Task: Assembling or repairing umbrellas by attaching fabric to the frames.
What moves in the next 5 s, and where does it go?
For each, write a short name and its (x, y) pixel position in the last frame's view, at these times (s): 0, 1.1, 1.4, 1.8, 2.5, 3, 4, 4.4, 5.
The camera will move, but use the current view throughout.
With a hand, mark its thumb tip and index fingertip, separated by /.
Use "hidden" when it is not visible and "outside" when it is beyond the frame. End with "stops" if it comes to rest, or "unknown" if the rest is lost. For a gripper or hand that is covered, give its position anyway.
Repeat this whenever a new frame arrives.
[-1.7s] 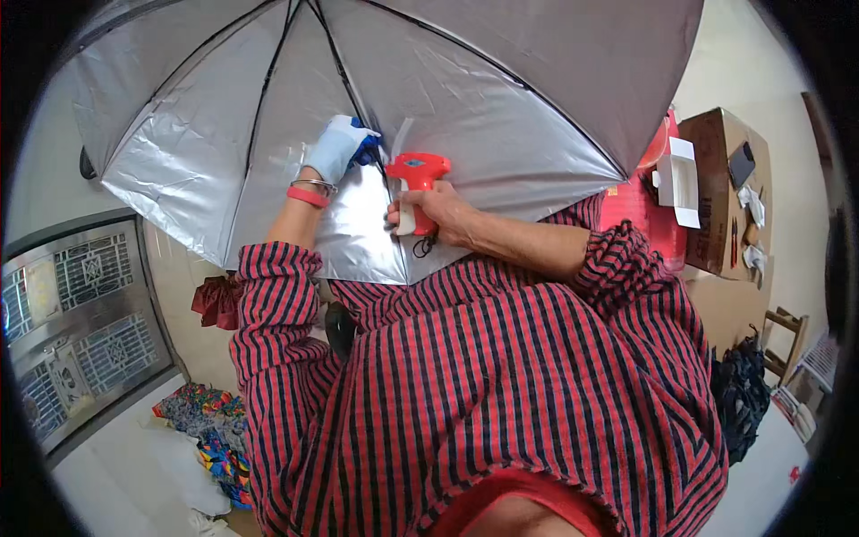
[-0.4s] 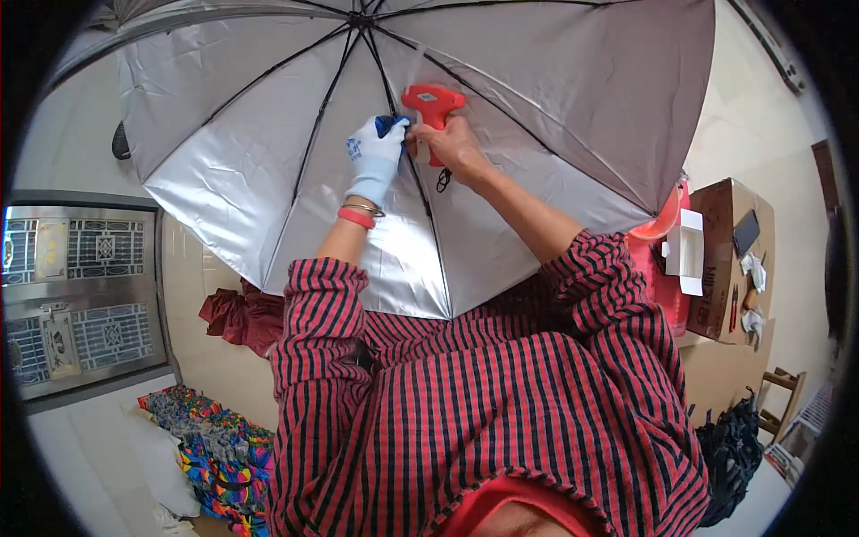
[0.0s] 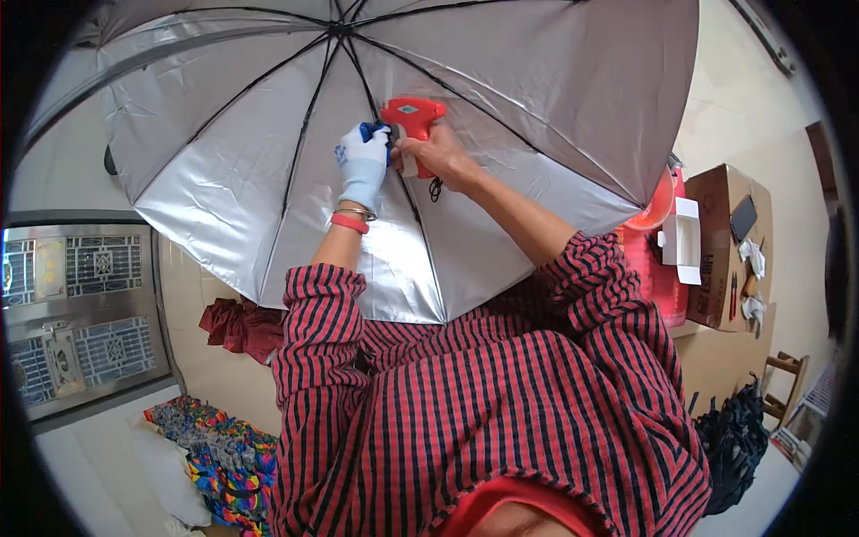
open silver-lined umbrella: (373, 107) (371, 102) (373, 102) (393, 148) (398, 155) (392, 157) (389, 148) (386, 145) (368, 121)
red tagging gun: (416, 124) (420, 115) (418, 118) (457, 187) (452, 227) (448, 229) (459, 219) (454, 220) (454, 151)
left hand: (385, 127)/(384, 131) (386, 128)/(386, 132) (390, 133)/(386, 139) (414, 164)/(406, 178) (417, 186)/(412, 193) (413, 188)/(411, 190) (411, 190)/(410, 190) (417, 188)/(416, 188) (271, 170)/(264, 164)
right hand: (402, 142)/(399, 143) (406, 127)/(400, 128) (400, 133)/(406, 132) (443, 205)/(439, 198) (434, 245)/(433, 249) (431, 247)/(430, 250) (444, 231)/(438, 233) (440, 230)/(436, 231) (436, 171)/(432, 171)

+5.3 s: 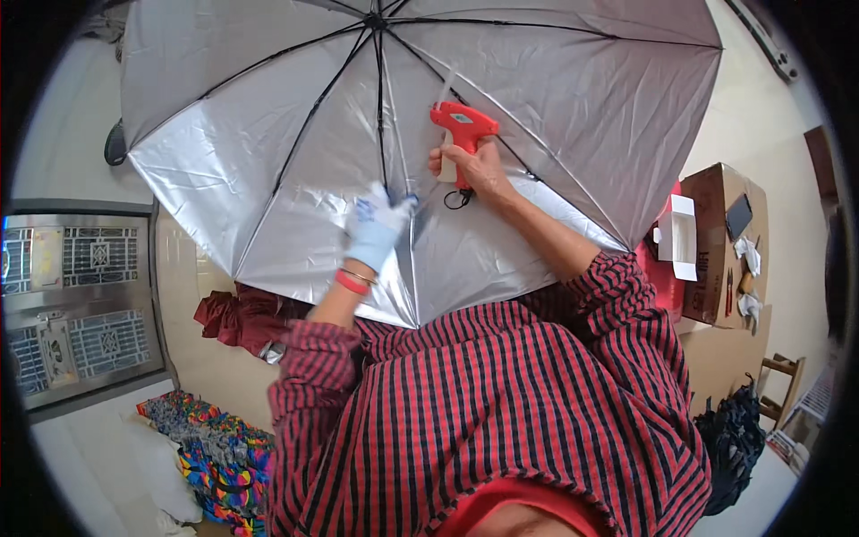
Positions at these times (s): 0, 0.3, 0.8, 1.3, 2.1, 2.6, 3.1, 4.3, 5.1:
open silver-lined umbrella: (387, 110) (392, 111) (392, 103) (392, 101) (388, 100) (410, 155) (410, 149) (408, 149) (384, 121)
red tagging gun: (464, 130) (445, 129) (434, 130) (441, 129) (436, 126) (450, 228) (447, 230) (451, 228) (477, 145)
left hand: (406, 199)/(378, 196) (408, 169)/(396, 175) (398, 133)/(398, 136) (397, 131)/(400, 137) (397, 138)/(394, 145) (420, 188)/(412, 197) (417, 189)/(413, 197) (418, 188)/(415, 194) (295, 151)/(276, 147)
right hand: (447, 147)/(446, 144) (428, 147)/(426, 151) (417, 145)/(413, 151) (425, 142)/(419, 143) (416, 135)/(422, 134) (430, 238)/(427, 244) (427, 245)/(427, 243) (433, 237)/(429, 238) (457, 161)/(455, 162)

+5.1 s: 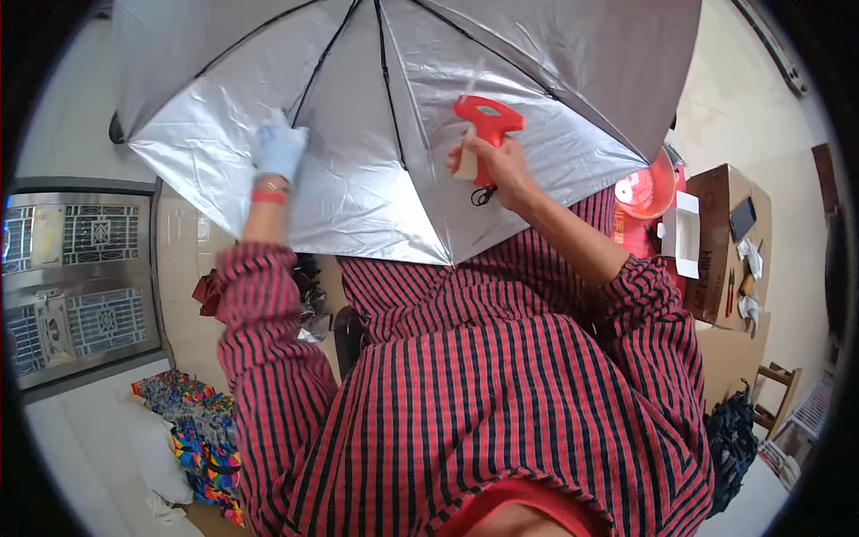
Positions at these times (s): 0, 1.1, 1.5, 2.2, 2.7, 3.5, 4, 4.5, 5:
open silver-lined umbrella: (393, 97) (407, 62) (409, 68) (417, 76) (416, 77) (414, 73) (418, 75) (414, 75) (409, 77)
red tagging gun: (489, 125) (536, 134) (594, 96) (457, 109) stops
left hand: (301, 123)/(281, 119) (427, 186)/(401, 170) (432, 190)/(413, 177) (426, 106)/(419, 111) (418, 106)/(414, 112) (416, 109)/(416, 110) (419, 107)/(414, 113) (420, 111)/(418, 110) (410, 107)/(409, 111)
right hand: (467, 139)/(465, 140) (508, 134)/(505, 133) (570, 89)/(566, 90) (441, 119)/(440, 121) (445, 115)/(440, 119) (444, 107)/(435, 114) (448, 109)/(441, 115) (439, 98)/(430, 107) (448, 100)/(436, 112)

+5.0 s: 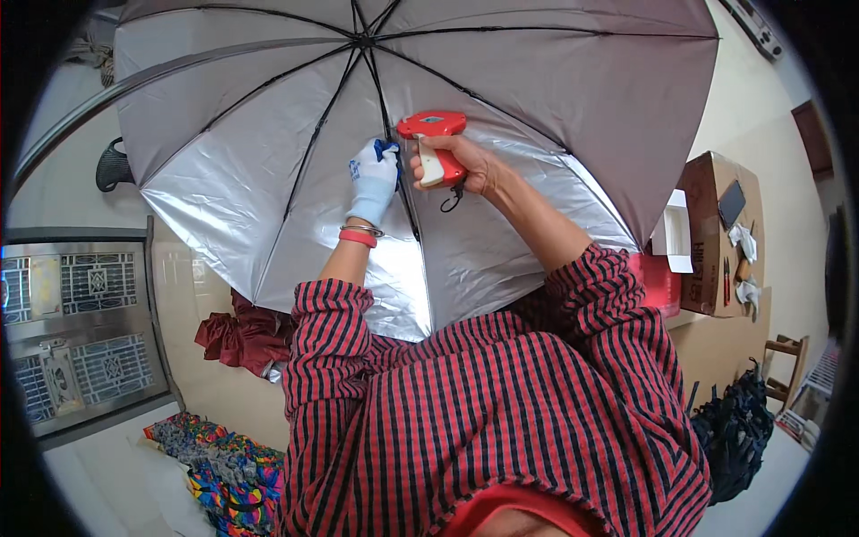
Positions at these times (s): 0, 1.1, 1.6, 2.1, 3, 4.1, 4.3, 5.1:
open silver-lined umbrella: (384, 114) (381, 113) (405, 162) (402, 162) (403, 164) (403, 163) (400, 162) (406, 158)
red tagging gun: (435, 137) (427, 135) (459, 217) (448, 241) (454, 239) stops
left hand: (388, 145)/(388, 148) (396, 149)/(392, 150) (416, 196)/(410, 204) (414, 204)/(408, 208) (415, 203)/(409, 208) stops
right hand: (423, 136)/(413, 149) (408, 140)/(407, 143) (442, 230)/(439, 226) (430, 256)/(429, 257) (435, 249)/(433, 255) (440, 248)/(435, 251) (440, 246)/(434, 249) (442, 239)/(437, 246)

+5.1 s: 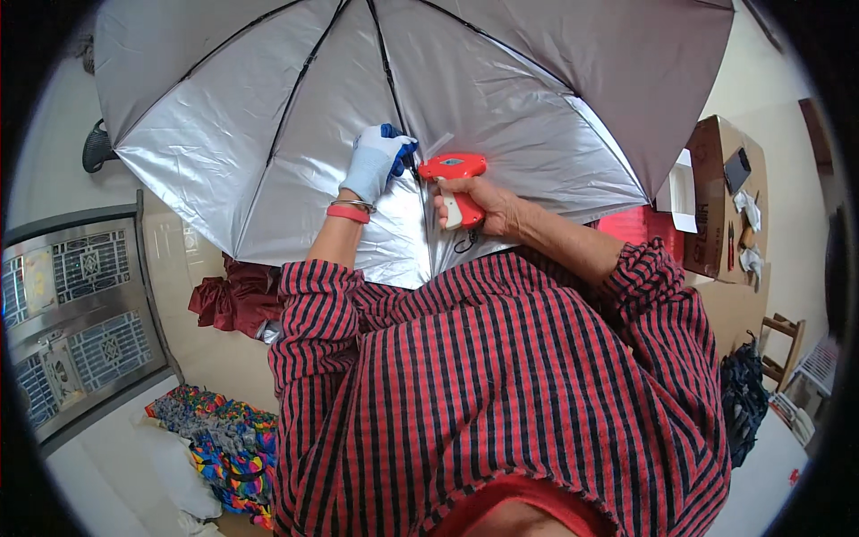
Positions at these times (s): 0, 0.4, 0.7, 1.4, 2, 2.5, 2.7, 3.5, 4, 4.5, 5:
open silver-lined umbrella: (399, 97) (401, 91) (351, 69) (348, 45) (371, 61) (372, 50) (379, 52) (373, 54) (364, 47) (382, 84) (396, 101)
red tagging gun: (455, 177) (454, 174) (445, 112) (461, 103) (473, 104) (428, 71) (429, 75) (432, 75) (420, 70) (441, 107) (443, 186)
left hand: (412, 138)/(409, 147) (419, 134)/(413, 143) (264, 109)/(255, 113) (413, 150)/(388, 138) (400, 178)/(386, 161) (388, 101)/(381, 108) (393, 87)/(386, 95) (384, 80)/(382, 87) (376, 82)/(373, 88) (387, 110)/(382, 118) (408, 143)/(401, 150)
right hand: (440, 181)/(434, 190) (432, 182)/(436, 190) (426, 129)/(419, 130) (439, 122)/(438, 116) (453, 123)/(453, 118) (412, 87)/(408, 93) (415, 94)/(410, 98) (412, 87)/(405, 89) (399, 74)/(389, 82) (424, 117)/(415, 119) (423, 200)/(421, 202)

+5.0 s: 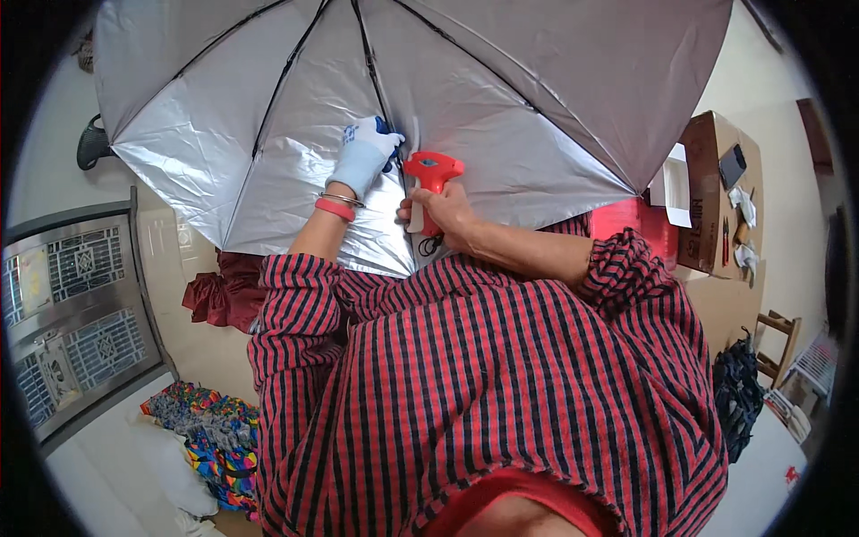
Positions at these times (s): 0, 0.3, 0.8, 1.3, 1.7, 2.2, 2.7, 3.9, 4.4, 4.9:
open silver-lined umbrella: (387, 94) (385, 93) (381, 91) (373, 76) (341, 59) (367, 49) (365, 46) (359, 41) (362, 41) (381, 92)
red tagging gun: (432, 177) (432, 174) (438, 170) (436, 157) (450, 85) (435, 66) (413, 66) (417, 63) (413, 63) (438, 162)
left hand: (398, 135)/(391, 142) (399, 131)/(394, 138) (396, 130)/(392, 136) (378, 123)/(364, 123) (297, 112)/(264, 109) (395, 123)/(381, 120) (372, 71)/(369, 81) (374, 70)/(369, 84) (377, 72)/(371, 83) (397, 129)/(392, 138)
right hand: (412, 191)/(411, 193) (414, 189)/(412, 192) (420, 185)/(415, 185) (418, 165)/(415, 169) (430, 100)/(426, 107) (417, 80)/(412, 89) (394, 82)/(392, 87) (398, 69)/(390, 76) (389, 76)/(397, 74) (419, 179)/(418, 179)

